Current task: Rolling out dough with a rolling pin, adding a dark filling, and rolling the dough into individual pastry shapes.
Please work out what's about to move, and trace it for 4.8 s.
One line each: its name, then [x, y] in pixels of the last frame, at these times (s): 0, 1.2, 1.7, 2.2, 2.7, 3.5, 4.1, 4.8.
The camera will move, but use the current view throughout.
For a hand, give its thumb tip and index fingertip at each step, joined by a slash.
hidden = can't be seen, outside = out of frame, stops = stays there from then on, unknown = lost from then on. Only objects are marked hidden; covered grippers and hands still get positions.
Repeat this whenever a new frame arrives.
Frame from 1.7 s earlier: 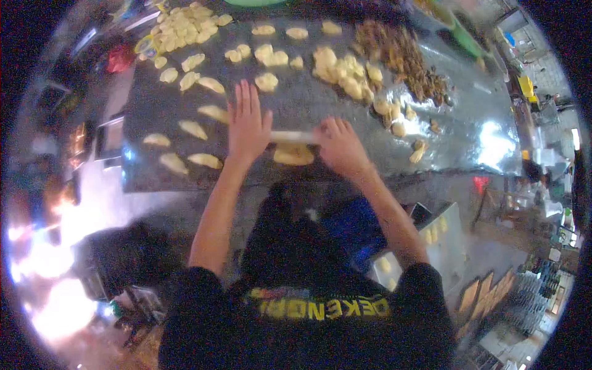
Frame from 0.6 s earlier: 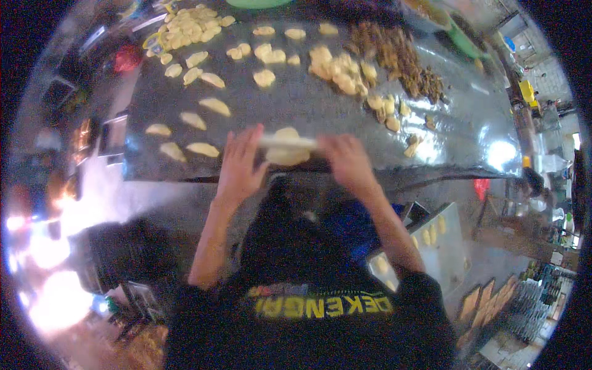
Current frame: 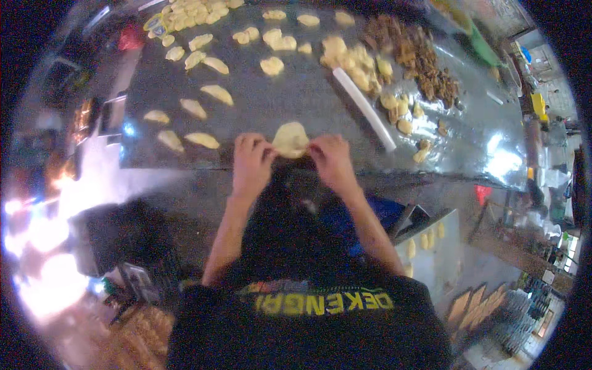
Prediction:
pale dough piece: [290, 141] [162, 100] [164, 94] stops
pale dough piece: [271, 66] [271, 66] [280, 66] [259, 125] outside [226, 97] [304, 155] [298, 108]
left hand: [274, 156]/[271, 149] [162, 160]/[141, 149] [200, 109]/[197, 96] [285, 120]/[283, 101] [227, 108]/[224, 88] [228, 117]/[235, 109] [285, 145]/[301, 145] [284, 110]/[293, 105]
right hand: [311, 155]/[309, 145] [169, 97]/[166, 88] [284, 79]/[286, 62] [300, 114]/[279, 112] outside [235, 76]/[226, 91] [315, 162]/[313, 153] [386, 86]/[388, 86]

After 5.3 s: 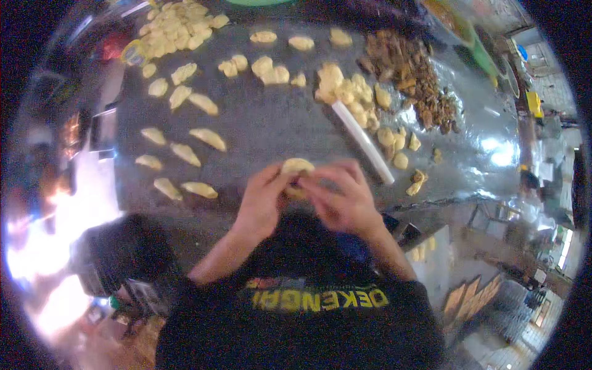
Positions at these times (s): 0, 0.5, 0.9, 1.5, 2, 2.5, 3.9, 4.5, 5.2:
white rolling pin: [364, 142] [364, 142] [364, 142] [364, 142] [360, 136] [285, 176] [286, 176] [287, 179] [364, 130]
pale dough piece: [297, 176] [318, 223] [311, 218] [292, 178] [290, 178] [290, 178] [290, 178] [290, 178] [288, 170]
left hand: [297, 177]/[302, 167] [313, 222]/[315, 210] [289, 212]/[292, 202] [271, 187]/[273, 177] [268, 194]/[266, 177] [267, 183]/[265, 160] [263, 186]/[256, 165] [263, 195]/[260, 175] [274, 189]/[270, 179]
right hand: [314, 195]/[307, 185] [321, 212]/[325, 205] [330, 210]/[324, 204] [316, 189]/[313, 183] [368, 162]/[377, 150] [310, 183]/[304, 163] [325, 188]/[318, 165] [331, 183]/[317, 170] [313, 178]/[313, 172]

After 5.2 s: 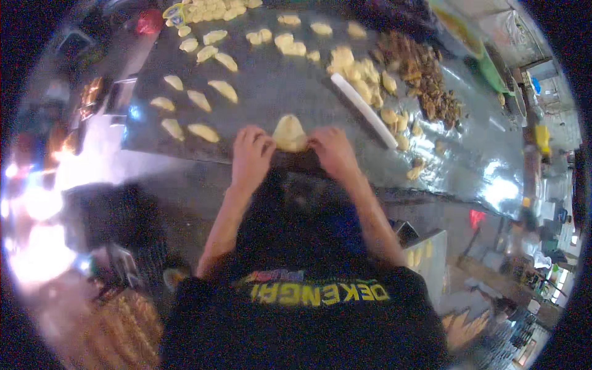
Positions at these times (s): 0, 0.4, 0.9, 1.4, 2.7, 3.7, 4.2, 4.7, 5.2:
pale dough piece: [290, 134] [289, 129] [291, 103] [229, 76] [160, 65] stops
pale dough piece: [189, 44] [189, 44] [189, 44] [189, 44] [170, 85] outside outside [232, 116] [311, 135]
left hand: [273, 150]/[270, 139] [270, 109]/[251, 91] [238, 110]/[221, 88] [216, 130]/[202, 114] [175, 91]/[174, 84] [209, 82]/[201, 60] [184, 95]/[189, 87] [223, 131]/[231, 133] [294, 121]/[305, 122]
right hand: [312, 147]/[313, 141] [321, 118]/[326, 109] [310, 99]/[312, 90] [237, 81]/[239, 72] [181, 77]/[178, 67] outside outside [237, 126]/[232, 132] [372, 120]/[371, 115]

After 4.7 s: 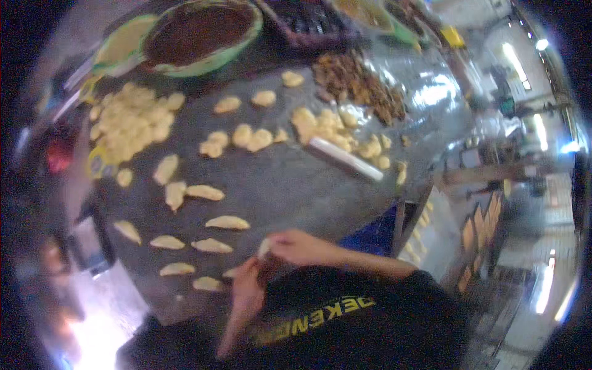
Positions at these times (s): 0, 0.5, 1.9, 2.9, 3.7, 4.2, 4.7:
white rolling pin: [346, 158] [346, 158] [346, 158] [346, 158] [346, 158] [346, 158] [304, 231]
pale dough piece: [265, 250] [334, 224] [297, 282] [317, 240] [306, 226] stops
left hand: [257, 259]/[265, 256] [319, 220]/[322, 211] [297, 283]/[295, 270] [316, 249]/[309, 239] [294, 241]/[294, 233] [292, 250]/[288, 237] [291, 254]/[294, 237]
right hand: [270, 251]/[265, 255] [368, 174]/[362, 168] [320, 290]/[317, 299] [333, 233]/[327, 226] [331, 226]/[328, 217] [336, 225]/[330, 213] [339, 220]/[329, 208]

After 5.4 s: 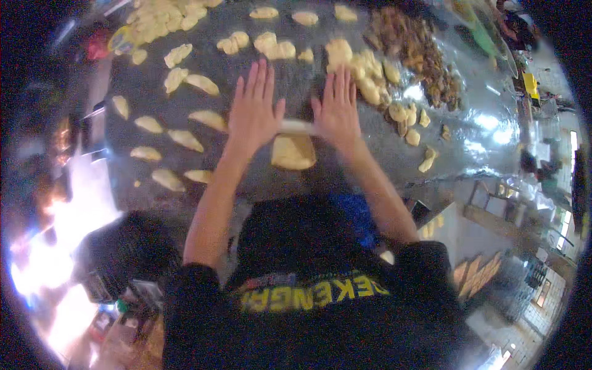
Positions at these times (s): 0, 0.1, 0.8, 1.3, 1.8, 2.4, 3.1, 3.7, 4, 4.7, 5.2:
white rolling pin: [296, 127] [298, 118] [294, 165] [289, 168] [289, 136] [333, 120] [355, 94] stops
pale dough piece: [293, 151] [293, 151] [293, 151] [293, 151] [293, 151] [293, 156] [291, 149] [289, 119] [263, 104] [139, 111] [139, 111]
pale dough piece: [178, 55] [178, 55] [178, 55] [178, 55] [178, 55] [178, 55] [178, 55] [178, 55] [178, 55] [176, 54] [169, 201]
left hand: [277, 100]/[266, 69] [277, 84]/[266, 55] [272, 166]/[263, 143] [261, 177]/[260, 156] [269, 116]/[255, 85] [275, 187]/[277, 166] [275, 153]/[263, 133] [220, 135]/[190, 118] [177, 210]/[149, 204] [138, 236]/[125, 228] [178, 191]/[164, 174]
right hand: [314, 99]/[331, 72] [315, 88]/[326, 62] [327, 178]/[328, 155] [323, 176]/[316, 158] [310, 122]/[326, 97] [356, 151]/[357, 128] [321, 147]/[325, 136] [300, 123]/[300, 106] [278, 107]/[275, 90] [175, 59]/[182, 47] [173, 190]/[174, 175]

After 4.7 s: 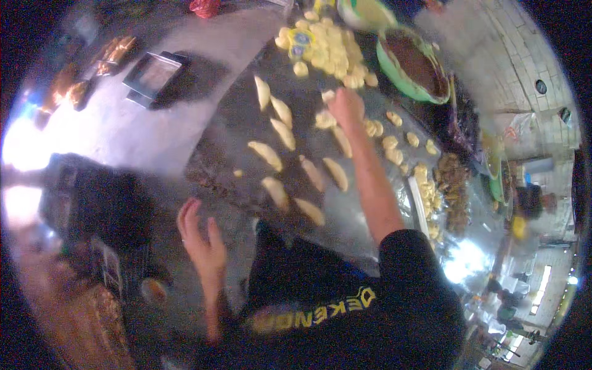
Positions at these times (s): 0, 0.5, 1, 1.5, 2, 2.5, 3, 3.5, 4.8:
pale dough piece: [330, 97] [321, 220] [436, 74] [412, 67] [328, 232] [358, 232] [402, 244] [405, 249] [358, 241]
left hand: [208, 221]/[196, 203] [350, 219]/[352, 203] [366, 196]/[364, 171] [330, 195]/[333, 187] [307, 233]/[317, 234] [355, 218]/[361, 219] [401, 239]/[397, 232] [402, 251]/[406, 241] [346, 237]/[346, 230]
right hand: [325, 99]/[334, 94] [334, 214]/[325, 201] [446, 81]/[434, 76] [421, 61]/[414, 69] [337, 228]/[328, 231] [402, 231]/[398, 223] [454, 196]/[455, 195] [442, 240]/[444, 232] [376, 248]/[376, 242]

